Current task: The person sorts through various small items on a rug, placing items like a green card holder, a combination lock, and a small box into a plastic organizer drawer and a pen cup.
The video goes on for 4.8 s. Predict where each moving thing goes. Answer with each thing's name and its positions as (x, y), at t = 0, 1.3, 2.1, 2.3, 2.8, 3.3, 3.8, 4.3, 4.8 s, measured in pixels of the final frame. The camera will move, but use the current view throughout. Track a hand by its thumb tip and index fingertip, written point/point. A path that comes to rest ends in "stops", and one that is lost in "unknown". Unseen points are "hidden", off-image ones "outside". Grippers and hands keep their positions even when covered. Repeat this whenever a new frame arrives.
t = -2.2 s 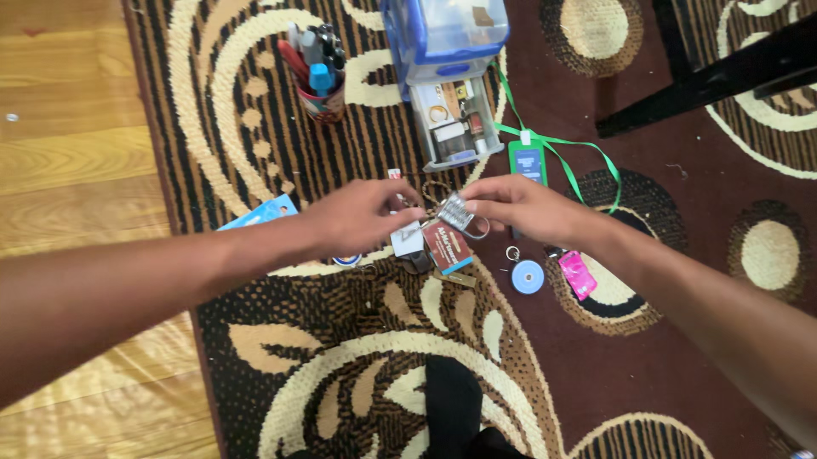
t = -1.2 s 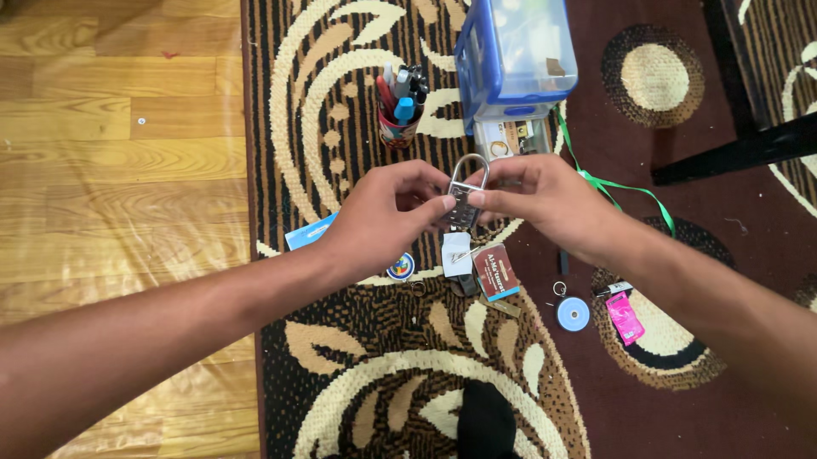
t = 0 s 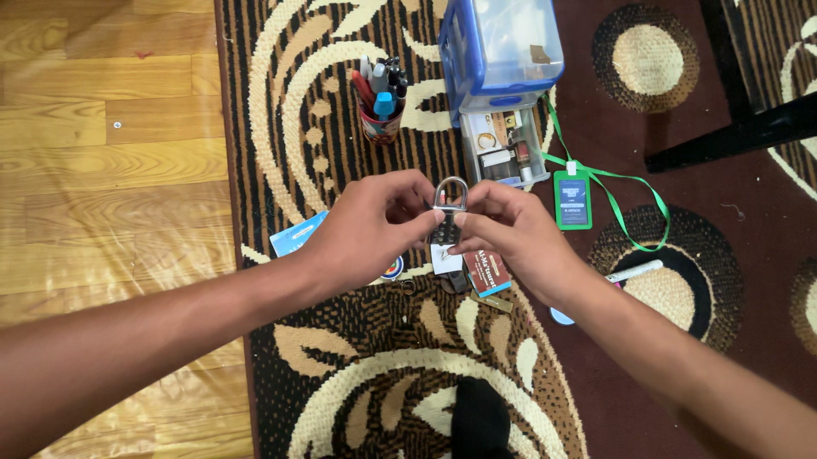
silver combination padlock: (447, 219) (436, 205) (432, 208) (433, 212) (444, 219) (423, 200) (433, 211) (430, 218) (428, 216)
left hand: (441, 216)/(433, 215) (425, 216)/(420, 196) (437, 225)/(411, 202) (435, 230)/(414, 208) (430, 197)/(425, 215) (396, 174)/(401, 197) (410, 191)/(404, 209) (414, 199)/(396, 221) (415, 213)/(420, 207)
right hand: (460, 218)/(460, 218) (446, 232)/(441, 194) (453, 232)/(453, 190) (453, 235)/(452, 196) (433, 246)/(443, 197) (443, 241)/(436, 189) (448, 226)/(436, 196) stops

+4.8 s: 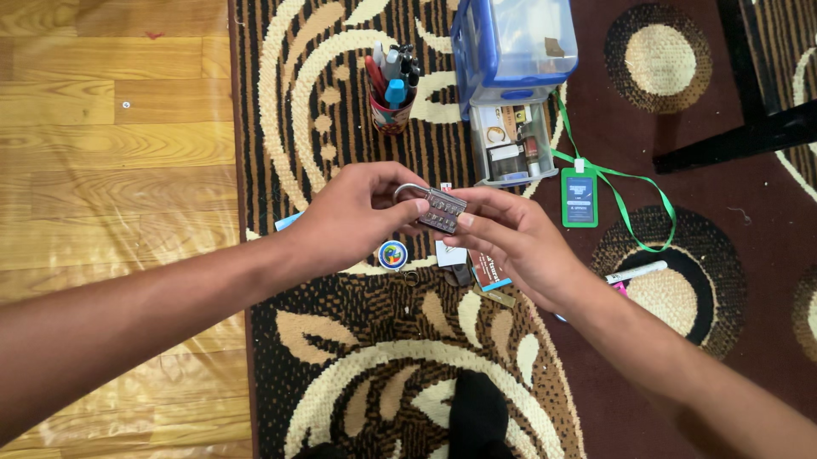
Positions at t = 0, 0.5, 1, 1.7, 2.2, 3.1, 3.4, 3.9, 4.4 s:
silver combination padlock: (438, 209) (442, 214) (439, 210) (438, 201) (436, 206) (440, 209) (436, 213) (429, 241) (454, 218)
left hand: (425, 205)/(430, 199) (427, 210)/(429, 204) (421, 206)/(429, 200) (419, 199)/(428, 191) (428, 216)/(426, 199) (433, 219)/(429, 211) (432, 218)/(426, 214) (429, 247)/(419, 241) (452, 221)/(448, 207)
right hand: (464, 219)/(447, 196) (465, 222)/(446, 200) (465, 218)/(447, 204) (472, 207)/(457, 197) (468, 212)/(455, 203) (453, 225)/(455, 207) (446, 224)/(452, 211) (442, 248)/(445, 247) (476, 226)/(474, 226)

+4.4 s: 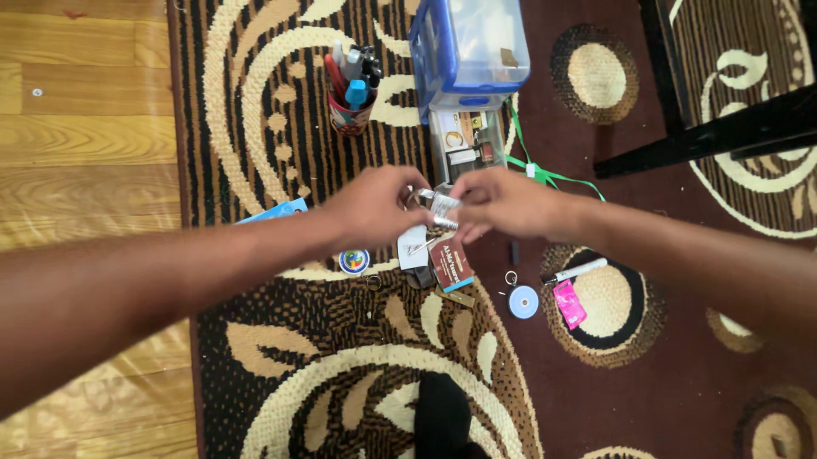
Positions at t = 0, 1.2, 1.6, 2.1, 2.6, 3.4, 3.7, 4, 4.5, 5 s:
silver combination padlock: (442, 208) (479, 113) (489, 109) (483, 112) stops
green card holder with lanyard: (534, 177) (534, 177) (534, 177) (534, 177) (547, 191) (591, 132) hidden hidden hidden hidden
left hand: (430, 214)/(425, 200) (303, 246)/(303, 237) (307, 245)/(306, 237) (312, 242)/(313, 234) (334, 228)/(334, 224) (414, 191)/(426, 145) (490, 151)/(518, 83) (480, 155)/(489, 147) (474, 145)/outside (430, 142)/(428, 152)
right hand: (452, 220)/(448, 220) (488, 107)/(485, 118) (478, 119)/(478, 119) (528, 133)/(523, 119) (546, 216)/(569, 199) (567, 162)/(563, 141) (531, 155)/(513, 123) (509, 96)/(499, 76) (471, 99)/(449, 78) (484, 56)/(467, 49)

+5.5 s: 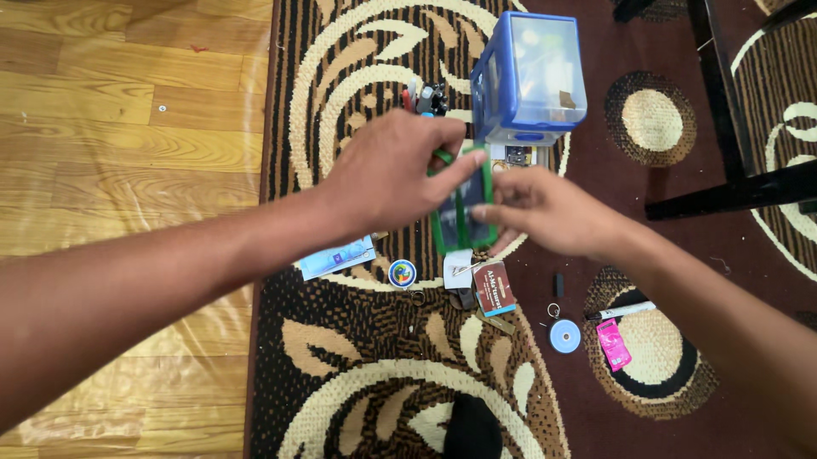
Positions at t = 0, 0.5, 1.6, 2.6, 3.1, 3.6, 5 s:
green card holder with lanyard: (462, 204) (446, 234) (466, 186) (511, 211) (510, 178) stops
left hand: (475, 155)/(451, 173) (454, 146)/(427, 187) (467, 200)/(442, 196) (399, 259)/(390, 277) (376, 271)/(368, 281) (371, 273)/(366, 284) (384, 268)/(379, 278)
right hand: (474, 206)/(463, 207) (461, 256)/(442, 264) (476, 202)/(456, 194) (507, 224)/(505, 218) (511, 186)/(509, 188) (507, 175)/(512, 172) (559, 291)/(575, 295)

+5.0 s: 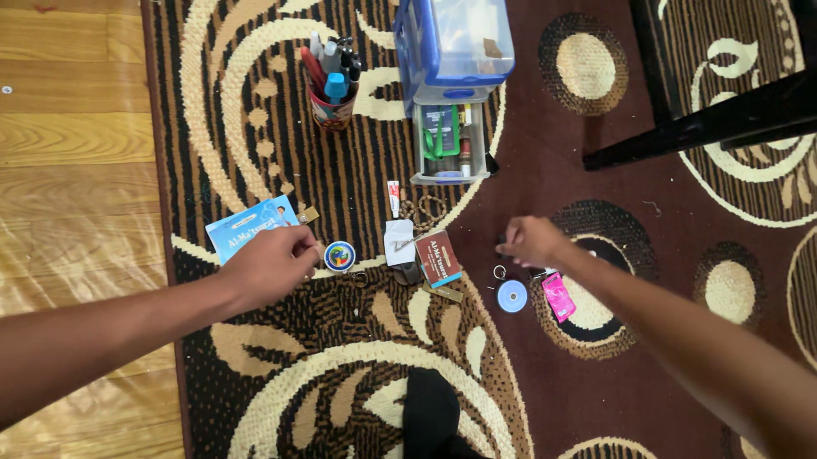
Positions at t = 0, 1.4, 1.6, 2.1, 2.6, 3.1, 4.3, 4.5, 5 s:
round light blue keychain: (512, 296) (505, 293) (493, 275) (371, 254) (377, 248) (506, 167) (464, 147) stops
left hand: (314, 249)/(312, 260) (337, 249)/(329, 257) (350, 248)/(342, 255) (369, 256)/(373, 227) (372, 242)/(372, 208) (343, 236)/(344, 209) (312, 244)/(315, 224) stops
right hand: (499, 249)/(514, 251) (494, 307)/(500, 273) (480, 285)/(483, 266) (368, 262)/(365, 236) (381, 258)/(374, 228) (508, 163)/(506, 161) (471, 141)/(475, 129) (470, 143)/(474, 131) (480, 153)/(485, 143)

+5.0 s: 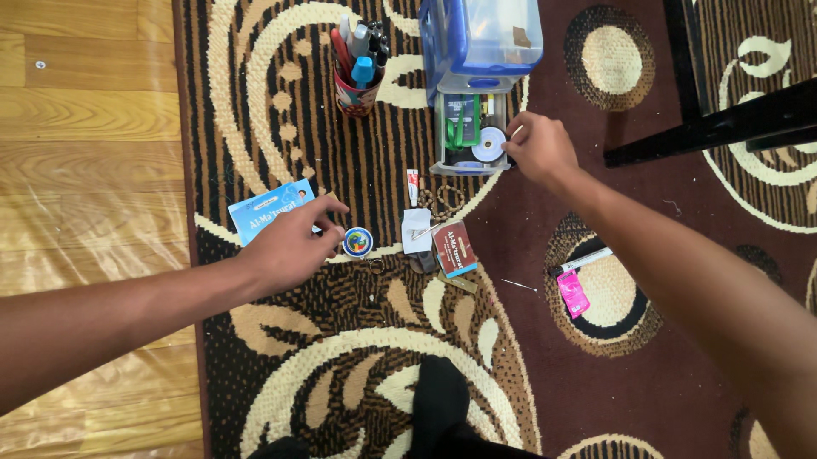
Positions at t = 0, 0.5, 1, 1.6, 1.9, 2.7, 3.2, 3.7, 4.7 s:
white marker with black cap: (582, 261) (582, 261) (582, 261) (582, 261) (582, 261) (589, 263) (567, 277) (420, 208) (391, 56)
pink packet: (572, 293) (572, 293) (572, 293) (572, 293) (572, 293) (572, 293) (576, 295) (417, 242) (330, 205)
left hand: (340, 230)/(343, 213) (337, 232)/(341, 213) (336, 231)/(340, 213) (335, 234)/(335, 219) (338, 240)/(344, 225) (412, 245)/(413, 234) (412, 248)/(412, 237) (408, 251)/(408, 249) (339, 217)/(337, 220)
right hand: (505, 146)/(511, 136) (505, 142)/(507, 141) (501, 155)/(499, 151) (496, 153)/(496, 129) (524, 162)/(532, 160) (585, 273)/(588, 267) (557, 301)/(556, 286) (408, 231)/(403, 236) (387, 51)/(399, 54)

